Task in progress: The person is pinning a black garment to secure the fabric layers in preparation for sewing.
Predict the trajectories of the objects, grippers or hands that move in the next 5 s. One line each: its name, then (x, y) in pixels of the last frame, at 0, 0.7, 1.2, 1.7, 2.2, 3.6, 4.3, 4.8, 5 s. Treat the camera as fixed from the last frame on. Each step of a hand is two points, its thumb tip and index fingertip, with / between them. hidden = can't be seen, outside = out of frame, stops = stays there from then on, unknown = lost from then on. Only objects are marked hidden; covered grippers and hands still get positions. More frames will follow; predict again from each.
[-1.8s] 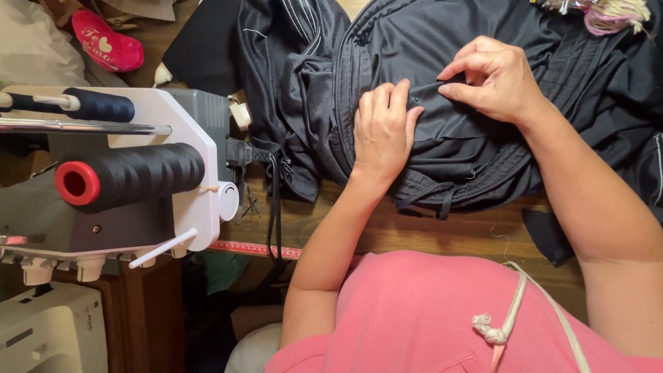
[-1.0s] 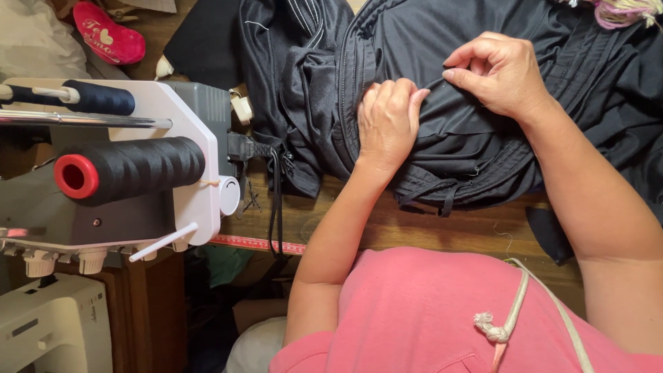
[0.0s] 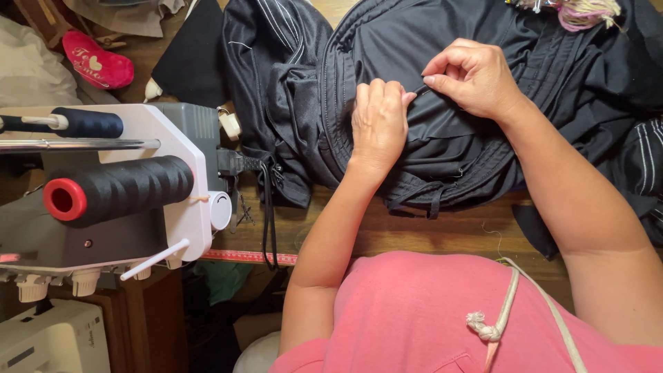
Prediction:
teal-headed sewing pin: hidden hidden hidden (444, 69) (441, 72) (434, 60) (433, 60) (437, 62) (433, 74)
left hand: (410, 94)/(396, 100) (418, 92)/(422, 92) (412, 95)/(417, 86) (418, 83)/(410, 88) (416, 83)/(403, 86) (431, 112)/(430, 81) stops
right hand: (424, 78)/(428, 75) outside/(614, 17) outside/(571, 5) (445, 55)/(460, 51) (445, 56)/(456, 55) (430, 62)/(440, 56) (434, 63)/(438, 57) (437, 59)/(444, 58) (432, 71)/(438, 68)

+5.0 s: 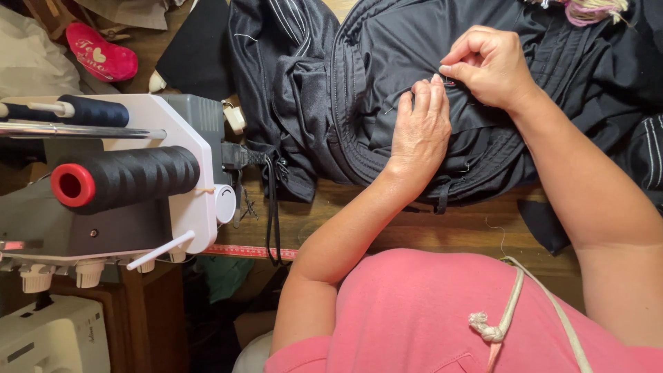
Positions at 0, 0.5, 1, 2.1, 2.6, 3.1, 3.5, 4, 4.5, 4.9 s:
left hand: (440, 110)/(438, 76) (449, 92)/(432, 85) (438, 77)/(434, 87) (434, 80)/(434, 96) (453, 99)/(434, 78) (437, 98)/(443, 77) (445, 112)/(431, 76) (408, 103)/(396, 83) (414, 107)/(394, 80) (411, 110)/(391, 96)
right hand: (439, 65)/(446, 62) (442, 62)/(446, 51) (447, 62)/(445, 48) (439, 75)/(443, 71) (443, 65)/(444, 61) (460, 70)/(454, 68) (448, 86)/(459, 73) (449, 84)/(459, 78) outside/(600, 1) outside

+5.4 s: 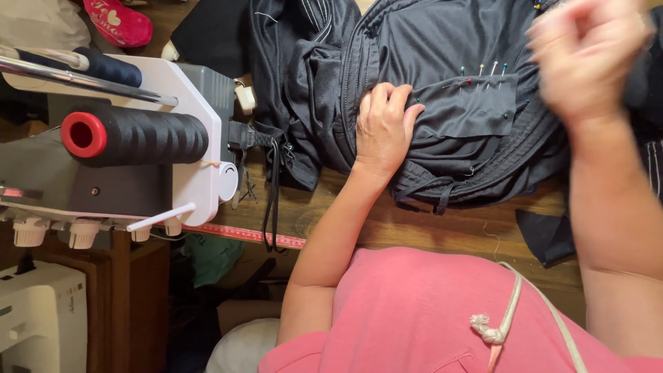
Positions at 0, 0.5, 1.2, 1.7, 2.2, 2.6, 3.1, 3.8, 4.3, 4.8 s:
left hand: (420, 109)/(408, 92) (414, 111)/(399, 100) (415, 103)/(409, 104) (413, 97)/(402, 101) (410, 97)/(396, 98) (408, 95)/(401, 95) (410, 94)/(415, 85) (414, 90)/(404, 92) (413, 90)/(407, 90) (420, 100)/(422, 91)
right hand: (554, 10)/(548, 26) (430, 93)/(430, 81) (434, 90)/(436, 87) (432, 87)/(434, 85) (437, 59)/(459, 54) (431, 68)/(449, 61) (434, 59)/(455, 56) (427, 70)/(448, 65) (424, 74)/(445, 70) (421, 73)/(444, 74)

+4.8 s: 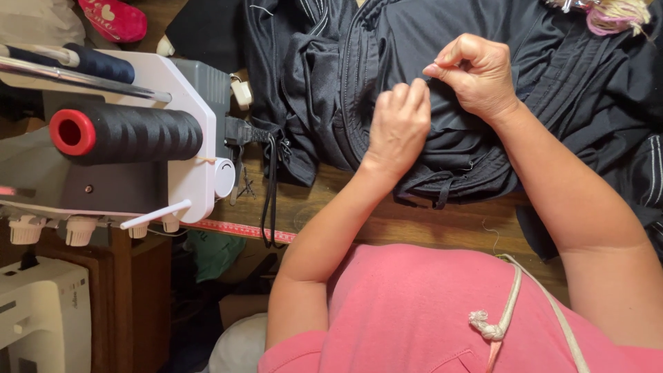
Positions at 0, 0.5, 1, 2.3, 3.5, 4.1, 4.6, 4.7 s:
green-headed sewing pin: (427, 78) (418, 84) (410, 83) (419, 86) (419, 95) stops
left hand: (421, 97)/(423, 87) (433, 113)/(431, 85) (433, 115)/(430, 87) (434, 131)/(433, 99) (444, 153)/(422, 101) (410, 167)/(374, 152) (405, 155)/(372, 129) (403, 136)/(375, 130)
right hand: (422, 69)/(446, 70) (418, 75)/(441, 75) (410, 75)/(426, 72) (420, 86)/(430, 81) (468, 83)/(476, 74) (485, 165)/(529, 82) (422, 141)/(417, 134) (424, 143)/(417, 133)

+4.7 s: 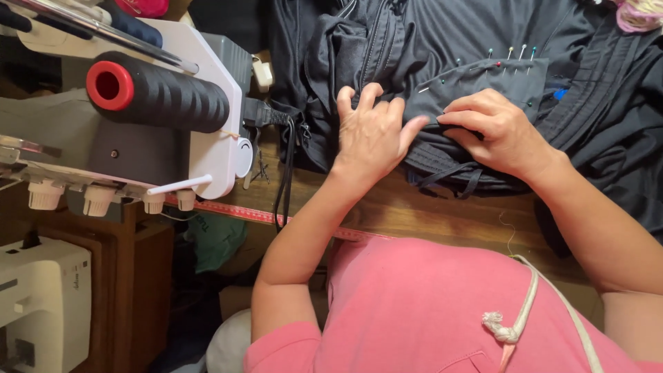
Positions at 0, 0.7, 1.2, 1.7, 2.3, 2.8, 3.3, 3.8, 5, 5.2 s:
silver sewing pin with dark head: (424, 90) (424, 90) (423, 91) (425, 90) (469, 42) hidden hidden hidden hidden hidden
left hand: (426, 121)/(397, 114) (419, 113)/(402, 109) (431, 110)/(409, 88) (428, 101)/(414, 108) (424, 103)/(410, 104) (427, 108)/(408, 87) (422, 106)/(410, 101) (426, 106)/(413, 103) (410, 101)/(402, 103) (411, 100)/(402, 103)
right hand: (446, 129)/(441, 118) (440, 90)/(440, 72) (431, 91)/(427, 81) (441, 89)/(445, 78) (486, 39)/(494, 40) (436, 89)/(431, 78) (428, 93)/(430, 83) (430, 90)/(426, 85) (426, 79)/(428, 76) (428, 81)/(429, 76)

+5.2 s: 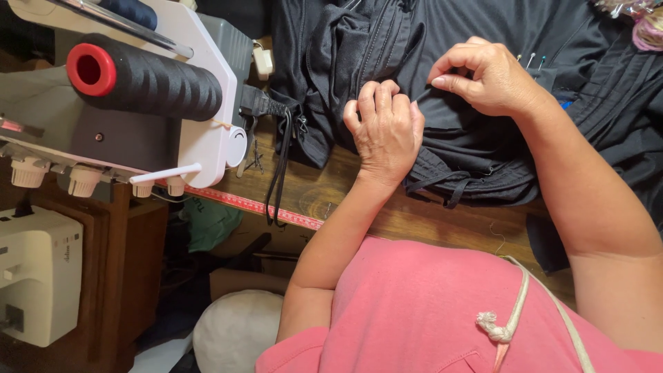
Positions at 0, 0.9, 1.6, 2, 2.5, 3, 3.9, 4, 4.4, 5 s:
silver sewing pin with dark head: hidden hidden (487, 42) (484, 40) hidden hidden (437, 79) (436, 79) (432, 79) (426, 86)
left hand: (412, 104)/(403, 106) (415, 108)/(426, 98) (412, 104)/(431, 91) (411, 104)/(430, 90) (411, 103)/(429, 89) (421, 102)/(427, 92) (432, 105)/(437, 84) (434, 103)/(439, 84) (431, 113)/(442, 93) (425, 122)/(436, 98)
right hand: (432, 85)/(433, 80) (453, 54)/(459, 37) (535, 13)/outside (485, 46)/(497, 46) (470, 61)/(456, 66) (474, 64)/(453, 65) (428, 70)/(437, 62) (428, 69)/(436, 61) (425, 71)/(433, 65) (429, 83)/(435, 78)

